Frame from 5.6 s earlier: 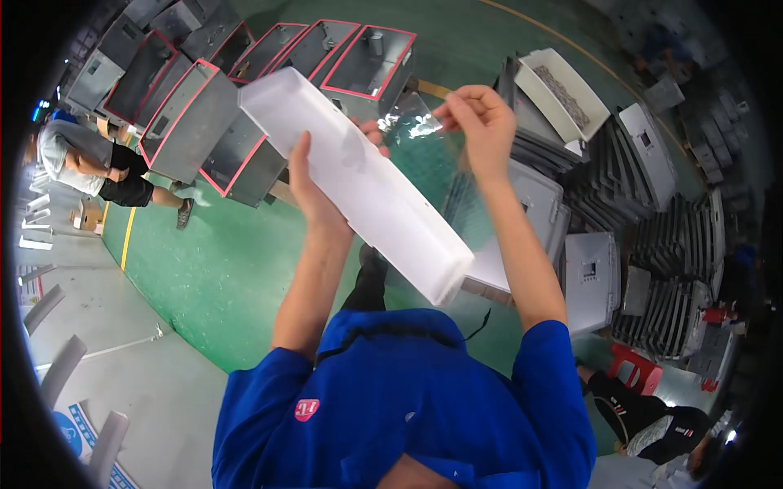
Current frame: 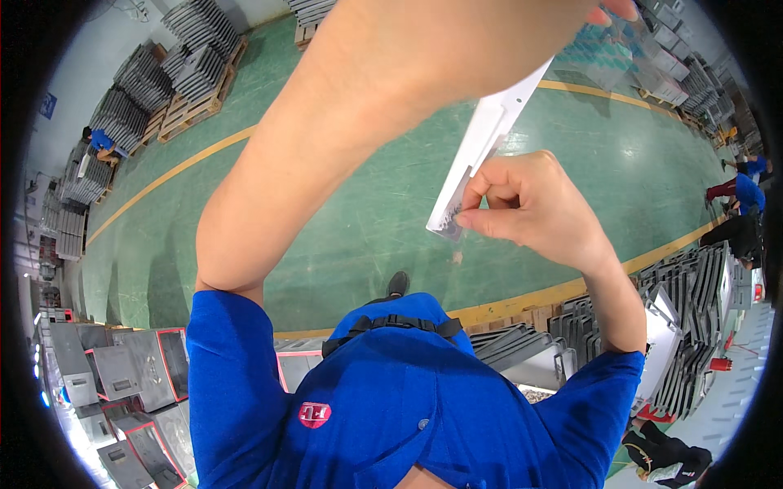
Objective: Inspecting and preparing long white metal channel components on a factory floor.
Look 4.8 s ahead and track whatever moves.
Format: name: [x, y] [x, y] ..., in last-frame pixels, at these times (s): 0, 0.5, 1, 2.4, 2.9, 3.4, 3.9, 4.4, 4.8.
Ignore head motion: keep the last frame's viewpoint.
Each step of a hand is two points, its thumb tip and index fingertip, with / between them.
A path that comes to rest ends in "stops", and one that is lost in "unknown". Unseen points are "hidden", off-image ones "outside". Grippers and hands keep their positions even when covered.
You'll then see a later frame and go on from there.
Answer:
right hand: [471, 219]/[477, 214] [465, 199]/[482, 188] [485, 171]/[489, 175] [466, 151]/[471, 150] [469, 140]/[475, 141] [495, 123]/[500, 129] [600, 109]/[601, 113] [650, 96]/[650, 99] [660, 82]/[659, 84]

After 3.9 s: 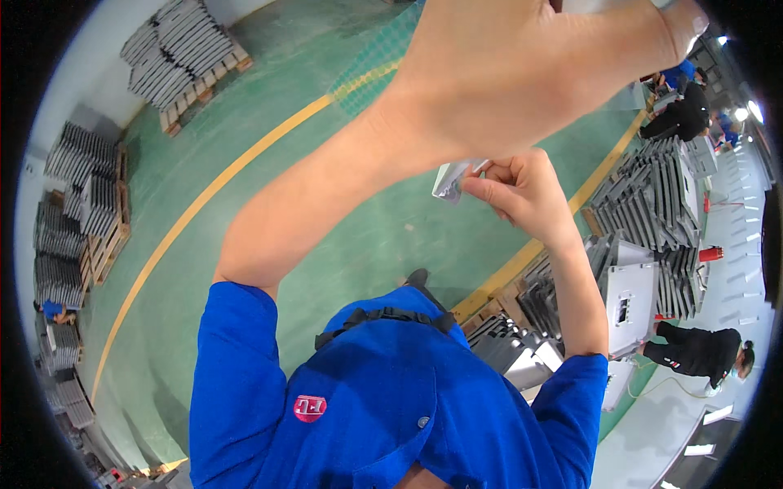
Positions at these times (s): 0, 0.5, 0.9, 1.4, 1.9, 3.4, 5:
right hand: [471, 184]/[474, 186] [549, 70]/[549, 73] [554, 28]/[553, 30] [590, 28]/[588, 30] [608, 32]/[609, 31] [635, 25]/[634, 26] [639, 19]/[639, 20]

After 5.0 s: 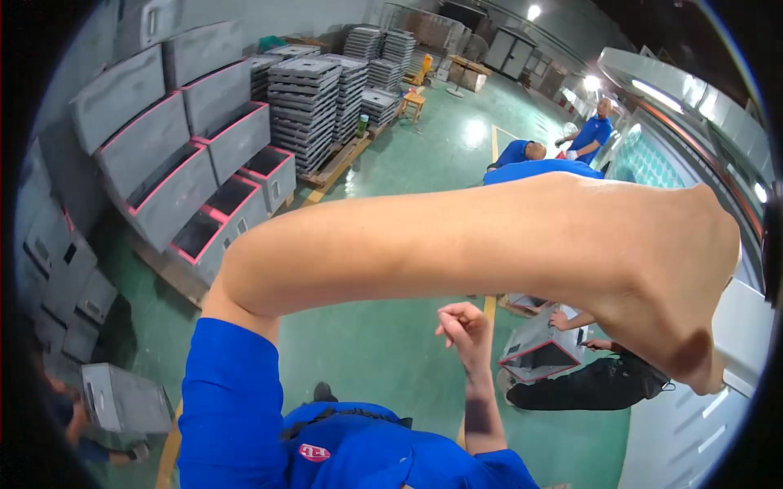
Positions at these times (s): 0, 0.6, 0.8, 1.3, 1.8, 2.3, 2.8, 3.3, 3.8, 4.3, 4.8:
long white metal channel: [746, 330] [559, 94] [531, 80] [484, 59] [477, 60] [483, 66] [495, 73] [506, 78] [508, 80] [518, 84] [519, 86]
clear sheet of green dot stickers: [642, 161] [512, 83] [491, 73] [466, 56] [480, 68] [486, 71] [500, 74] [511, 77] [506, 78] [516, 82] [515, 83]
left hand: [667, 263]/[658, 197] [544, 106]/[541, 99] [519, 92]/[517, 83] [478, 68]/[479, 60] [479, 64]/[480, 64] [484, 69]/[485, 69] [497, 68]/[499, 71] [510, 71]/[512, 73] [517, 79]/[519, 79] [528, 81]/[525, 83] [529, 80]/[527, 83]
right hand: [443, 320]/[441, 320] [483, 140]/[490, 134] [471, 124]/[474, 120] [448, 97]/[449, 97] [460, 96]/[461, 96] [470, 96]/[470, 96] [494, 96]/[494, 96] [500, 97]/[500, 97] [505, 93]/[505, 93] [515, 96]/[515, 96] [517, 93]/[518, 92]

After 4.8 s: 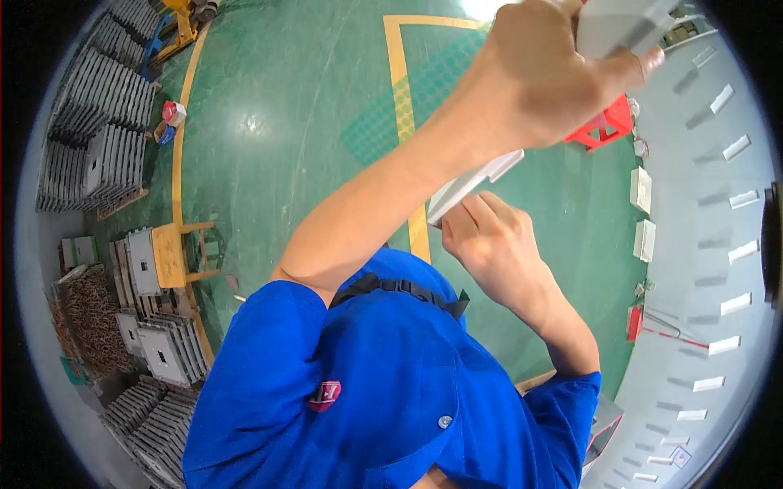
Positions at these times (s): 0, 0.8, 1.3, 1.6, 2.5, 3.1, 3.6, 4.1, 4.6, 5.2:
long white metal channel: [483, 175] outside outside outside outside outside outside outside hidden hidden
clear sheet of green dot stickers: [410, 104] outside outside outside outside outside outside outside hidden hidden
right hand: [462, 233]/[465, 230] [560, 35]/[558, 17] [573, 17]/outside [570, 10]/outside [569, 1]/outside [569, 6]/outside [573, 6]/outside [577, 2]/outside outside outside

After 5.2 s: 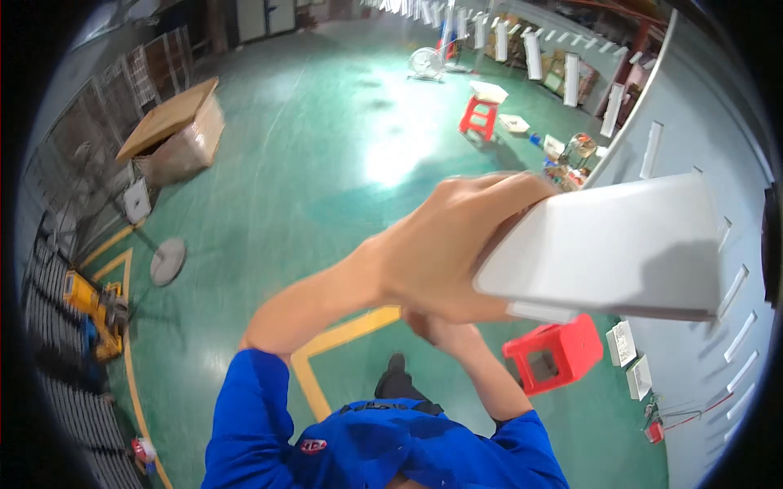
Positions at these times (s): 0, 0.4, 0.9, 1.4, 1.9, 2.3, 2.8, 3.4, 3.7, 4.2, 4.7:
long white metal channel: [606, 251] [390, 82] [358, 64] [329, 47] [346, 40] [348, 35] [343, 26] [346, 22] [347, 19] [347, 15] [333, 13]
clear sheet of green dot stickers: [367, 205] [397, 100] [347, 70] [338, 52] [370, 65] [376, 60] [371, 85] [376, 73] [376, 51] [349, 65] [379, 50]
left hand: [524, 294]/[552, 207] [387, 106]/[391, 89] [348, 70]/[358, 68] [322, 47]/[333, 49] [339, 42]/[344, 42] [345, 35]/[348, 37] [342, 26]/[345, 28] [346, 22]/[348, 25] [354, 21]/[357, 23] [351, 13]/[355, 16] [332, 12]/[332, 13]
right hand: [411, 309]/[408, 300] [380, 197]/[361, 173] [376, 94]/[379, 82] [337, 61]/[332, 52] [356, 64]/[356, 64] [366, 58]/[365, 57] [366, 84]/[367, 87] [374, 73]/[373, 74] [366, 47]/[367, 47] [351, 65]/[352, 67] [376, 51]/[377, 52]

